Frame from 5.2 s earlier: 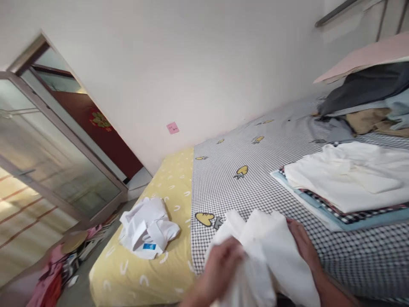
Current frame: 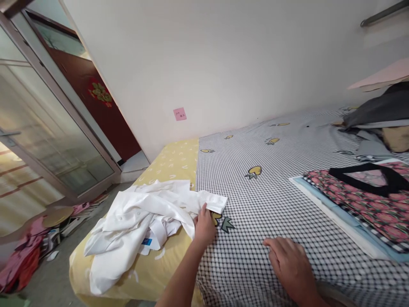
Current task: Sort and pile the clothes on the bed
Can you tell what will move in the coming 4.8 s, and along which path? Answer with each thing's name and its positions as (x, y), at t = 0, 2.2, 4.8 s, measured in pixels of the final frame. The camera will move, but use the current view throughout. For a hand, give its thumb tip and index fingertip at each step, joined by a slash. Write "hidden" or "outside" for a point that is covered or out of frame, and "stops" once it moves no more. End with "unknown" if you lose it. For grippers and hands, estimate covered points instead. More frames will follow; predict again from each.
white long-sleeved shirt: (166, 205) (153, 205) (149, 203)
pink floral top with black collar: (367, 198) (367, 198) outside
left hand: (208, 216)/(212, 208) (182, 218)/(177, 214) (187, 231)/(189, 221)
right hand: (271, 247)/(265, 245) (272, 247)/(266, 246) (373, 193)/(375, 202)

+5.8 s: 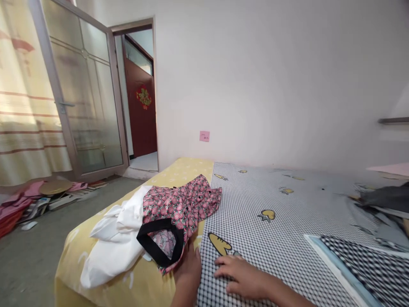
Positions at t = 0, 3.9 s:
black and white checkered garment: (371, 266) (288, 306)
left hand: (194, 249)/(189, 233) outside/(217, 304)
right hand: (228, 284)/(211, 272) outside

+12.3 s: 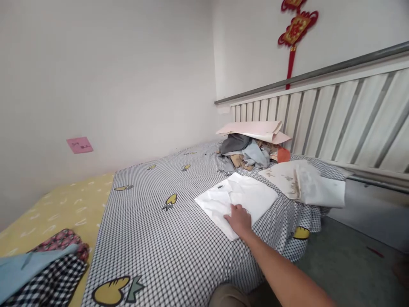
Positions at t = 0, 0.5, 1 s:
white shirt with black lettering: (236, 200) (236, 206) outside
right hand: (226, 212)/(226, 205) (232, 211)/(236, 218) outside

